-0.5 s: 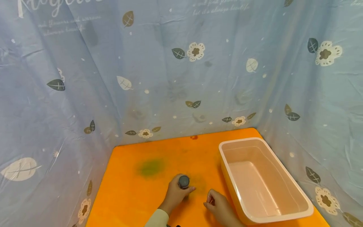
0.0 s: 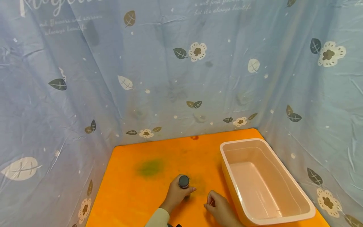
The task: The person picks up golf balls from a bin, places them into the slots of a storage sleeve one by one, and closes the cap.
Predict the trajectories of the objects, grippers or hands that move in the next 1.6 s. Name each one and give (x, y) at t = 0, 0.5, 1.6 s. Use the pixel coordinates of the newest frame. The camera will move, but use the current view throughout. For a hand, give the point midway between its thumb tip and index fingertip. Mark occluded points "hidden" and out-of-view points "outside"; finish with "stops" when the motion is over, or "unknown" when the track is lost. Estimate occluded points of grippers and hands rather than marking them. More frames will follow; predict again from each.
left hand: (192, 187) (186, 181) (181, 181)
right hand: (208, 208) (198, 197) (187, 180)

